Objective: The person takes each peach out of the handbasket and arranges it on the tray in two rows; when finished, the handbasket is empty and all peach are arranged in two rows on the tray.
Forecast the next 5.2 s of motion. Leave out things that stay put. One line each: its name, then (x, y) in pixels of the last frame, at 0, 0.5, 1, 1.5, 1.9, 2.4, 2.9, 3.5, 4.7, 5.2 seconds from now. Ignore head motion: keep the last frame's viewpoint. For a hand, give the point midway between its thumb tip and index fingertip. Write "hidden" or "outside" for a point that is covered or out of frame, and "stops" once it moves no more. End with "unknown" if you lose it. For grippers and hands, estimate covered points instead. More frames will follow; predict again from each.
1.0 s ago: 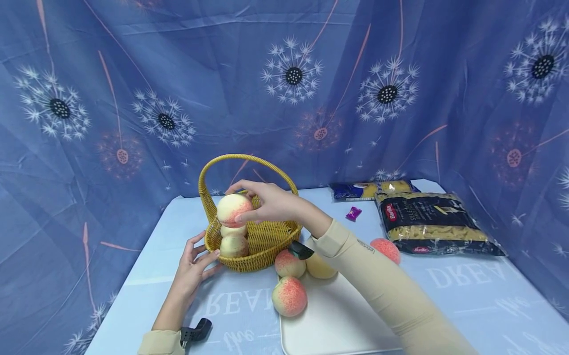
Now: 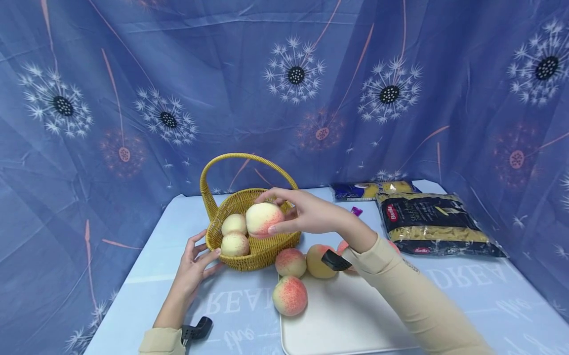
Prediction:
yellow-pink peach: (264, 220) (282, 233) (299, 244) (316, 253) (326, 262) (332, 274) (332, 281) (328, 294) (325, 295) (325, 291)
right hand: (261, 219) (279, 234) (297, 244) (314, 252) (325, 261) (329, 274) (330, 283) (325, 295) (324, 296) (325, 291)

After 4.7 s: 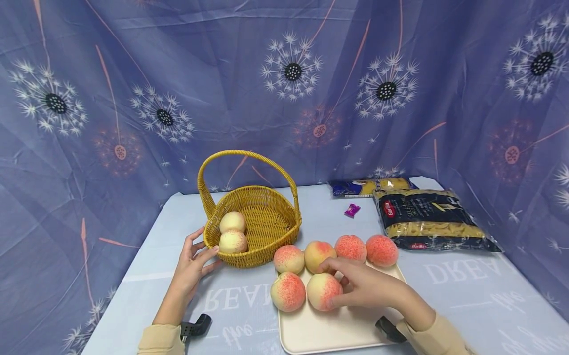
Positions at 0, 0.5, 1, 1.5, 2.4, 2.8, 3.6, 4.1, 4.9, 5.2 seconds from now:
right hand: (323, 293) (324, 287) (325, 286) (328, 282) (286, 238) (251, 220) (234, 207) (232, 212) (226, 220) (226, 221)

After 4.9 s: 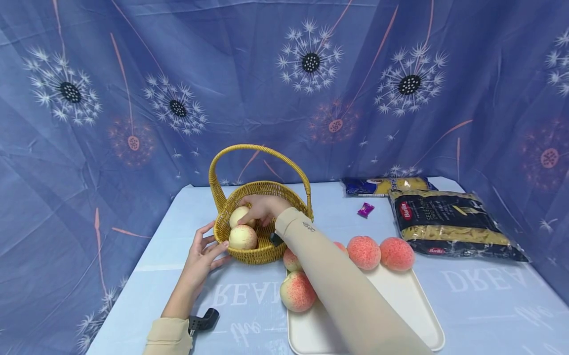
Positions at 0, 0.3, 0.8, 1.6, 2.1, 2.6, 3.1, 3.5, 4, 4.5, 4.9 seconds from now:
yellow-pink peach: (241, 218) (241, 217) (250, 214) (257, 209) (259, 207) (261, 202) (258, 200) (255, 201) (252, 205) (261, 214) (275, 220)
right hand: (236, 215) (237, 216) (244, 213) (252, 207) (253, 205) (255, 199) (254, 197) (251, 199) (248, 204) (261, 213) (275, 220)

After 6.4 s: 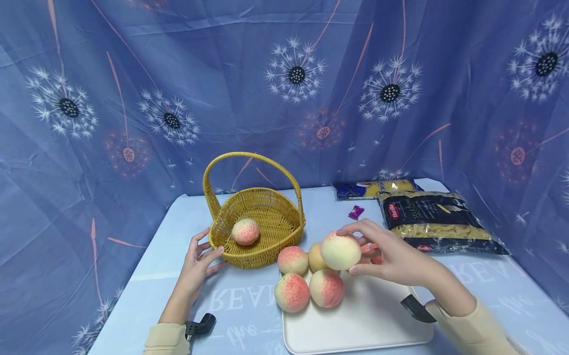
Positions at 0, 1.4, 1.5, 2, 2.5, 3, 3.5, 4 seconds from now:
yellow-pink peach: (340, 250) (363, 276) (363, 277) (363, 281) stops
right hand: (345, 254) (368, 281) (368, 282) (368, 286) (368, 279) (369, 281) (368, 283) (365, 286)

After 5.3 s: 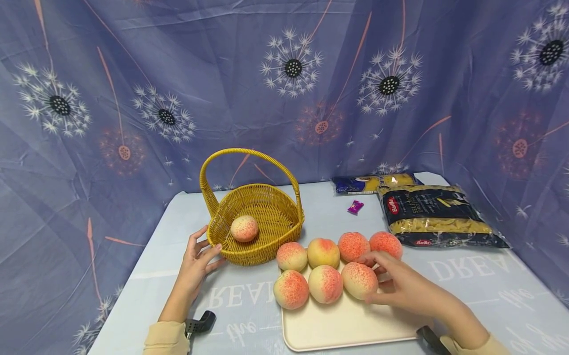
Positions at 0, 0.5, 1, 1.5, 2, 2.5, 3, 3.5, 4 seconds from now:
right hand: (364, 283) (358, 262) (308, 239) (265, 222) (240, 219) (236, 226) (237, 230) stops

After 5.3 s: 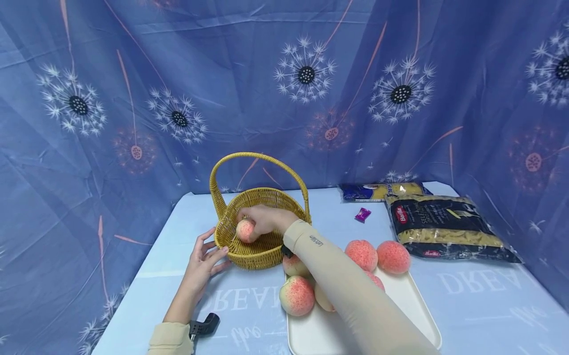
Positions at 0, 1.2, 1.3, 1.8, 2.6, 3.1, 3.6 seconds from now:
yellow-pink peach: (248, 231) (256, 222) (255, 222) (254, 221) (270, 224) (288, 229) (308, 229)
right hand: (242, 234) (250, 222) (249, 222) (249, 221) (264, 224) (281, 229) (303, 228)

